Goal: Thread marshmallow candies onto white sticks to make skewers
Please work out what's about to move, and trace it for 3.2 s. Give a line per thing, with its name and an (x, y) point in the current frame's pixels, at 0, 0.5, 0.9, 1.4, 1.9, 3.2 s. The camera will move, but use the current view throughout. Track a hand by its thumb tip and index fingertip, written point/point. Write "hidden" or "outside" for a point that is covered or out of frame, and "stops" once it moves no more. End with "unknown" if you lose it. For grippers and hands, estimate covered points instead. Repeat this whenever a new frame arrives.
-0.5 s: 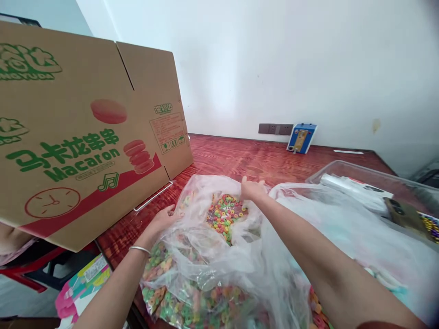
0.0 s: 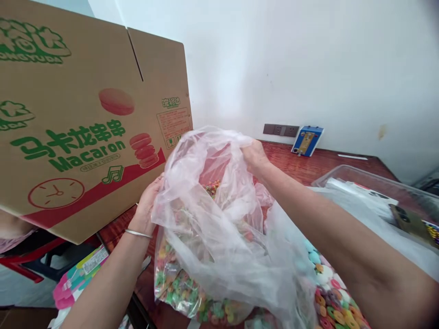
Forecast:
plastic bag of ring candies: (209, 228) (221, 226) (224, 233) (193, 270) (212, 266) (203, 252)
right hand: (233, 139)/(232, 141) (251, 172)/(255, 174) (240, 193)/(241, 190) (233, 273)/(231, 268) (267, 256)/(265, 253) (244, 326)/(236, 254)

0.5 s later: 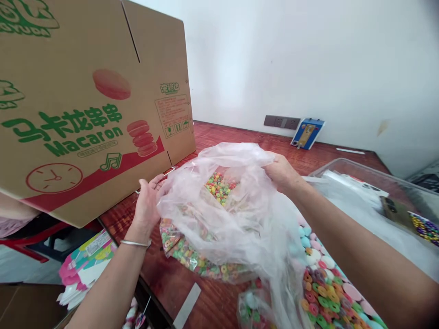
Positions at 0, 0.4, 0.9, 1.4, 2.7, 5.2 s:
plastic bag of ring candies: (219, 210) (222, 219) (192, 249) (210, 248) (202, 236) outside
left hand: (143, 182)/(164, 176) (187, 236)/(193, 233) (147, 227)/(138, 221) (242, 239)/(248, 206) (237, 218)/(237, 201) outside
right hand: (250, 161)/(254, 163) (239, 181)/(239, 179) (229, 253)/(227, 249) (261, 239)/(260, 237) (237, 299)/(232, 239) unknown

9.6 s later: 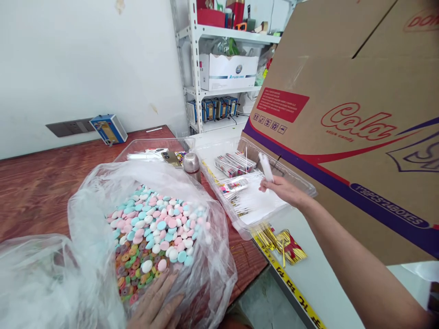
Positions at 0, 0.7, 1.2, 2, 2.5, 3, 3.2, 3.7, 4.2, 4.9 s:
plastic bag of marshmallows: (154, 233) (168, 225) stops
bundle of white sticks: (265, 167) (143, 307) (123, 328) (141, 300) stops
white skewer stick: hidden hidden hidden (204, 256) (181, 251) (176, 258) (173, 260) (175, 269) (164, 277) (164, 282)
pink and white marshmallow: hidden hidden hidden hidden (161, 266) (164, 266) (164, 267) (151, 256) (151, 258) (152, 263)
left hand: (172, 311)/(182, 295) outside (131, 321)/(139, 304) (148, 278)/(156, 263) (161, 268)/(163, 267) (165, 268)/(163, 261) (165, 268)/(165, 255) (151, 255)/(153, 250) (149, 259)/(151, 253) (151, 266)/(153, 257)
right hand: (263, 180)/(265, 186) (180, 295)/(174, 296) (178, 300)/(172, 299) (200, 261)/(195, 261) (180, 252)/(178, 255) (175, 259)/(174, 266) (174, 262)/(172, 271) (181, 283)/(171, 281) (172, 292)/(165, 308) (166, 293)/(161, 307)

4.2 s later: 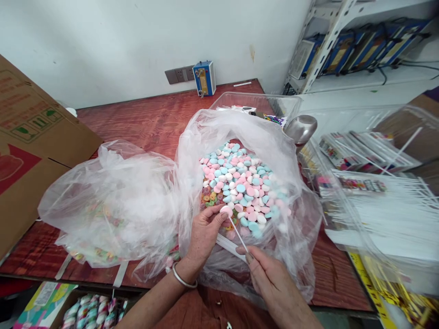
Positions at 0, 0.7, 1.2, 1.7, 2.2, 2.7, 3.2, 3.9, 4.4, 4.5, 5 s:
white skewer stick: (239, 236) (239, 240) (232, 234) (224, 218) (229, 218) (232, 218) (233, 219) (236, 222) (256, 222) (259, 221) (264, 221)
pink and white marshmallow: (226, 211) (229, 217) (231, 227) (222, 213) (227, 214) (230, 213) (231, 215) (240, 225) (254, 219) (257, 218) (262, 217)
orange ring candy: hidden hidden hidden hidden hidden (221, 195) (222, 200) (237, 221) (250, 213) (253, 212) (259, 211)
left hand: (226, 212)/(225, 206) (228, 219)/(230, 212) (223, 229)/(228, 218) (211, 198)/(214, 195) (211, 205)/(219, 194) (219, 198)/(223, 195) (219, 201)/(223, 200) (233, 222)/(238, 219) (225, 200)/(228, 199) (224, 200)/(226, 198) (243, 212)/(244, 205)
right hand: (247, 256)/(235, 259) (243, 253)/(232, 257) (233, 238)/(223, 243) (226, 223)/(218, 232) (231, 225)/(226, 236) (234, 225)/(230, 236) (234, 226)/(231, 239) (240, 229)/(234, 238) (255, 228)/(251, 239) (257, 226)/(253, 237) (262, 225)/(255, 232)

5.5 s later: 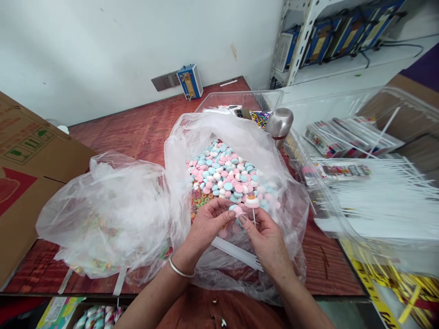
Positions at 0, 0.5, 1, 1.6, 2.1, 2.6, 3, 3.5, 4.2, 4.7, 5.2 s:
white skewer stick: (254, 213) (250, 213) (232, 228) (233, 230) (231, 230) (233, 217) (230, 220) (233, 219) (228, 223) (231, 224) (226, 226)
pink and white marshmallow: (252, 203) (249, 203) (234, 232) (233, 230) (230, 229) (233, 215) (228, 218) (232, 217) (226, 221) (230, 222) (222, 222)
pink and blue marshmallow: (236, 210) (235, 213) (218, 202) (223, 206) (226, 218) (225, 204) (221, 207) (225, 206) (220, 210) (222, 211) (214, 211)
orange ring candy: (251, 196) (247, 196) (231, 226) (230, 223) (228, 224) (229, 210) (224, 213) (229, 212) (223, 216) (226, 217) (218, 217)
green ring candy: hidden hidden hidden hidden hidden hidden (213, 200) (202, 195) (211, 201) (216, 205) (211, 206)
left hand: (234, 209)/(232, 204) (237, 217)/(234, 207) (222, 204)/(217, 198) (226, 210)/(224, 204) (222, 222)/(228, 213) (210, 195)/(212, 196) (212, 198)/(213, 200) (203, 200)/(207, 194) (210, 204)/(210, 201) (218, 208)/(217, 202) (208, 199)/(219, 206)
right hand: (242, 215)/(239, 208) (241, 217)/(238, 211) (237, 244)/(231, 258) (236, 238)/(228, 246) (230, 233)/(224, 237) (238, 225)/(240, 239) (235, 226)/(238, 240) (238, 228)/(235, 238) (234, 231)/(233, 243) (237, 232)/(233, 242) (234, 234)/(223, 234)

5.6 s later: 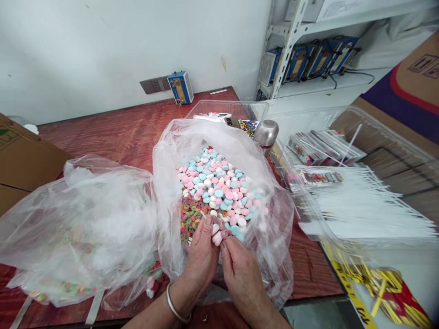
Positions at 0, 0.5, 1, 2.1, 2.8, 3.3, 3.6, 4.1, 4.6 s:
white skewer stick: (219, 240) (254, 217) (253, 216) (255, 213) (240, 232) (238, 231) (236, 229) (226, 234) (193, 243)
pink and white marshmallow: (217, 239) (254, 214) (253, 213) (253, 205) (240, 233) (238, 232) (236, 229) (225, 231) (193, 242)
pink and blue marshmallow: (215, 229) (250, 201) (249, 201) (252, 191) (233, 219) (231, 218) (231, 216) (221, 218) (190, 231)
blue and white marshmallow: hidden hidden (229, 190) (240, 209) (221, 199) (224, 201) (225, 202) (217, 204) (187, 220)
orange ring candy: (229, 217) (252, 208) (251, 207) (253, 199) (237, 226) (235, 225) (234, 222) (223, 224) hidden
green ring candy: (224, 205) (248, 196) (248, 195) (253, 186) (230, 213) (229, 212) (229, 209) (220, 211) hidden
left hand: (210, 216)/(220, 226) (223, 199)/(235, 194) (227, 193)/(234, 188) (243, 213)/(241, 205) (225, 202)/(222, 196) (227, 206)/(226, 198) (227, 207)/(227, 199) (218, 192)/(223, 200) (172, 215)/(186, 218)
right hand: (224, 243)/(213, 245) (256, 220)/(251, 231) (255, 219)/(249, 228) (245, 215)/(244, 210) (242, 240)/(238, 253) (240, 237)/(232, 247) (237, 234)/(231, 244) (228, 241)/(222, 243) (195, 250)/(190, 239)

